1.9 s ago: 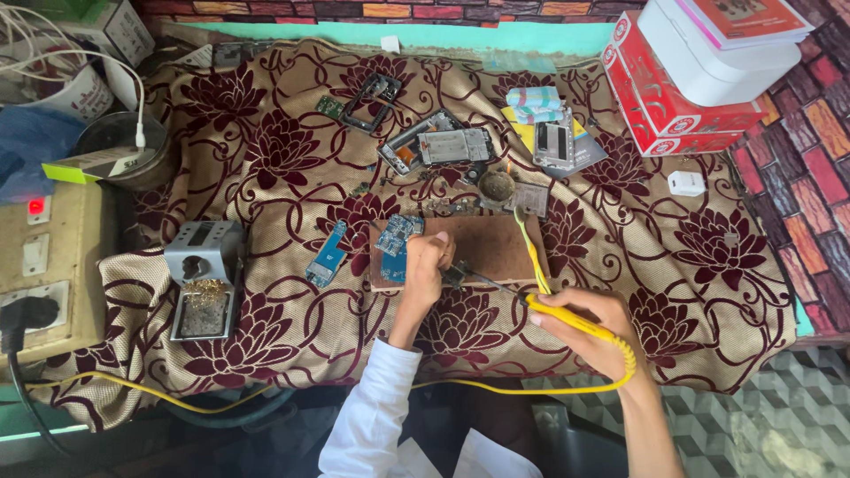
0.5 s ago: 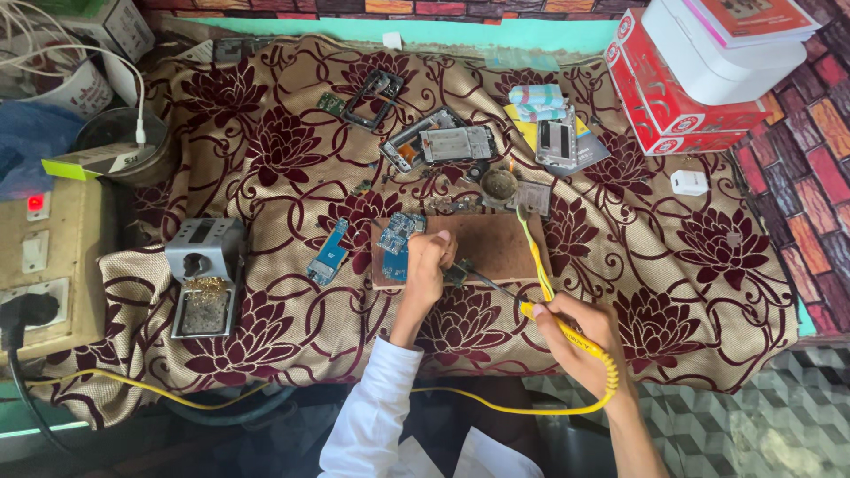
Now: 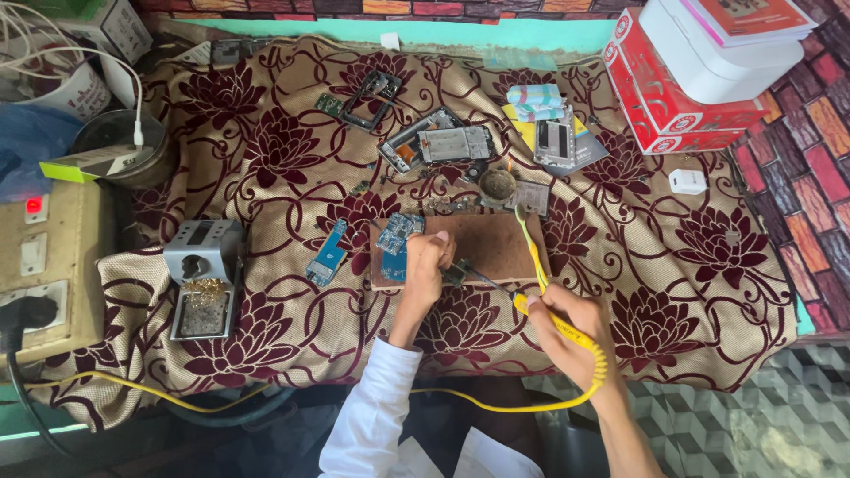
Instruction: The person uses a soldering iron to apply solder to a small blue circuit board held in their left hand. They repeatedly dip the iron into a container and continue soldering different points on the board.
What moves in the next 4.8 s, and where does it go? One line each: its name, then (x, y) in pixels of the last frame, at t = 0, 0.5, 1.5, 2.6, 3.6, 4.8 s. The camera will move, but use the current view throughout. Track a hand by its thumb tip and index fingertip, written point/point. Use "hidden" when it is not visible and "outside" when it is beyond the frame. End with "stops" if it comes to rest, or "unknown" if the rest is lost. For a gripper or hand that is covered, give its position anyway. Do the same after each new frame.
yellow soldering iron: (534, 311) (533, 314) (529, 306) (529, 305) (526, 334) (526, 326)
left hand: (442, 235)/(433, 263) (443, 235)/(434, 264) (443, 234)/(432, 263) (442, 234)/(433, 263) (442, 235)/(433, 264) (437, 248)/(425, 278)
right hand: (531, 303)/(545, 321) (528, 307)/(542, 326) (518, 306)/(533, 318) (516, 302)/(535, 316) (525, 325)/(531, 342) (522, 318)/(532, 332)

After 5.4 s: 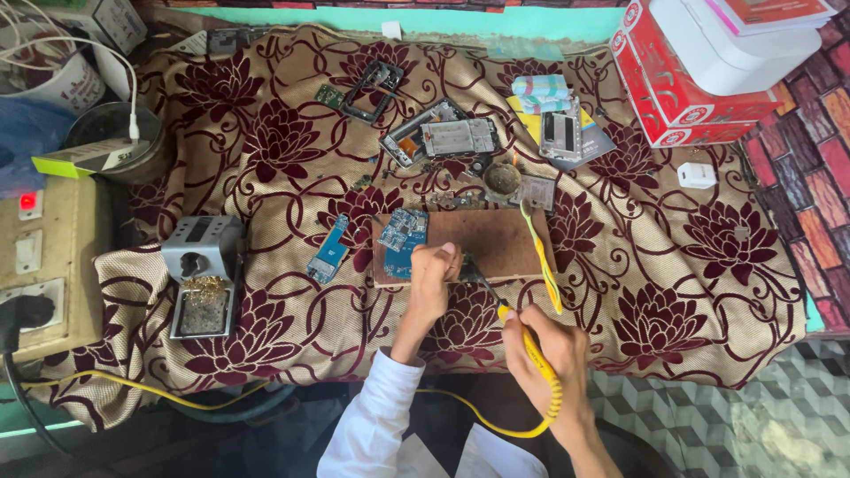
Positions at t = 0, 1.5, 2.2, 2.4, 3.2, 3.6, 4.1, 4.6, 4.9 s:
yellow soldering iron: (514, 324) (474, 359) (507, 335) (512, 336) (514, 316) (512, 313) (474, 345) (476, 348) (514, 337)
right hand: (513, 315)/(524, 338) (466, 354)/(473, 351) (500, 328)/(510, 345) (507, 328)/(516, 346) (509, 307)/(523, 325) (504, 301)/(522, 319) (464, 360)/(473, 347) (467, 363)/(475, 354) (513, 332)/(516, 347)

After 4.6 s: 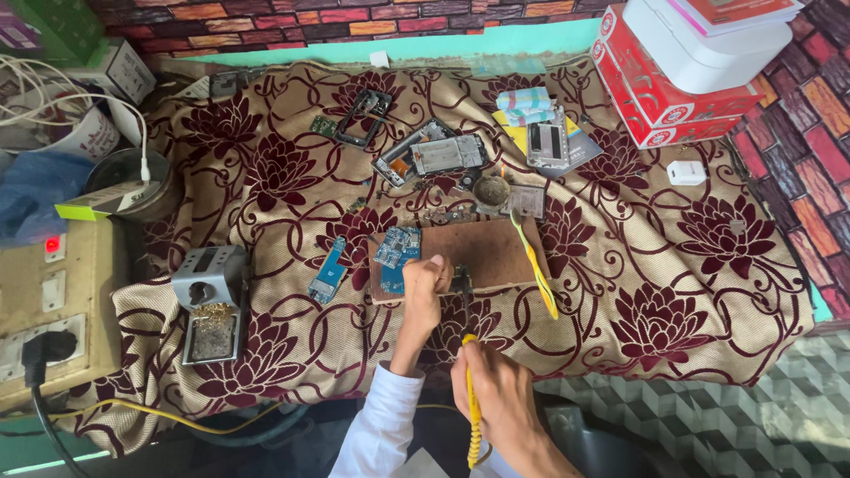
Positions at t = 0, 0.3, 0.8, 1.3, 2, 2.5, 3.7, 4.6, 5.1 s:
yellow soldering iron: (469, 353) (504, 340) (522, 335) (520, 334) (518, 333) (517, 321) (526, 327) (513, 294) (504, 261)
right hand: (462, 368)/(468, 359) (503, 334)/(506, 349) (519, 327)/(528, 341) (516, 328)/(525, 342) (515, 325)/(527, 344) (515, 311)/(526, 331) (527, 317)/(532, 337) (502, 284)/(523, 300) (492, 257)/(519, 261)

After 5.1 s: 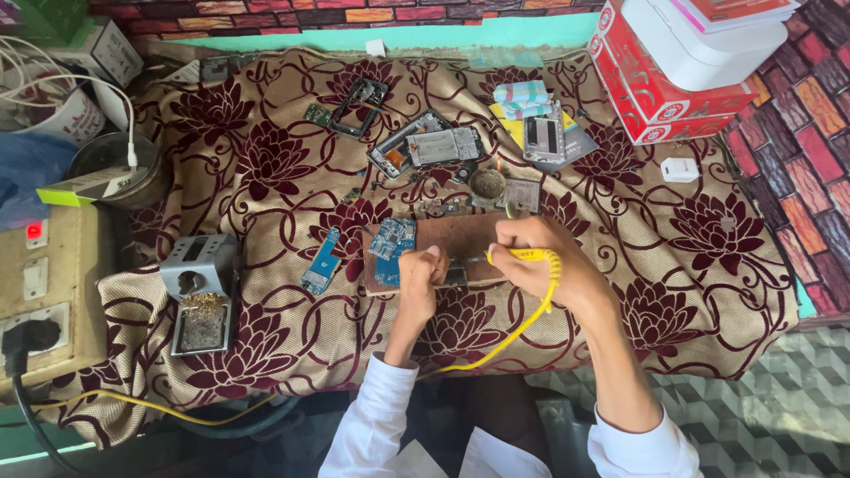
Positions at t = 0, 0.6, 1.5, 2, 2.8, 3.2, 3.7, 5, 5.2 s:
yellow soldering iron: (506, 255) (523, 278) (500, 275) (543, 279) (521, 273) (501, 295) (489, 340) (518, 330) (512, 326)
right hand: (494, 251)/(521, 256) (515, 271)/(531, 282) (490, 266)/(510, 275) (541, 269)/(549, 289) (516, 263)/(529, 277) (492, 290)/(506, 300) (481, 336)/(491, 350) (516, 320)/(525, 340) (506, 319)/(519, 337)

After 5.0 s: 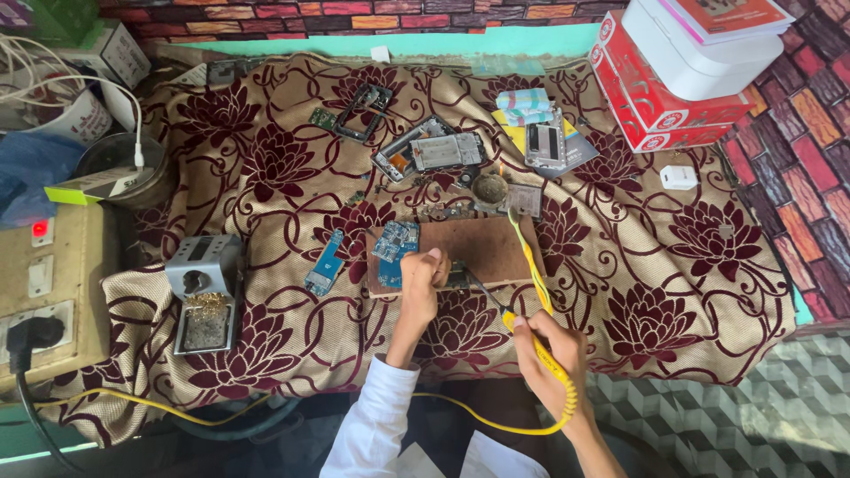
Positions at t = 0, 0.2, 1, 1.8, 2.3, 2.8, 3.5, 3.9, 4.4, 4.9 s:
yellow soldering iron: (521, 331) (515, 326) (514, 314) (525, 304) (500, 323) (491, 352) (523, 344) (506, 341) (515, 309) (515, 320)
right hand: (518, 321)/(528, 340) (509, 319)/(522, 337) (508, 307)/(523, 324) (519, 297)/(529, 313) (491, 321)/(504, 329) (485, 347)/(489, 355) (522, 336)/(526, 354) (501, 335)/(506, 351) (508, 300)/(522, 316) (509, 314)/(528, 332)

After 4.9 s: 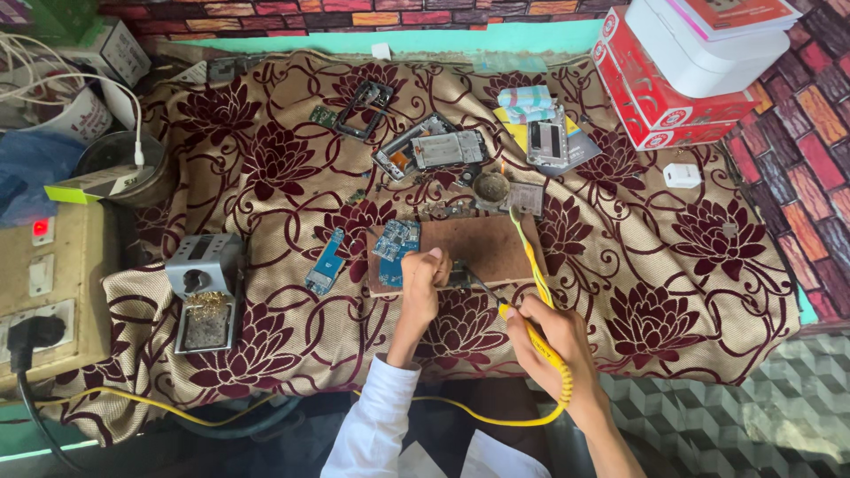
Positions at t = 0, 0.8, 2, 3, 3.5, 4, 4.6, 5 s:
yellow soldering iron: (517, 320) (514, 321) (517, 319) (496, 337) (485, 354) (530, 345) (528, 346) (520, 341)
right hand: (510, 314)/(529, 332) (503, 316)/(522, 330) (513, 311)/(529, 333) (488, 332)/(498, 348) (479, 350)/(484, 355) (529, 344)/(529, 346) (524, 348)/(526, 341) (518, 337)/(521, 351)

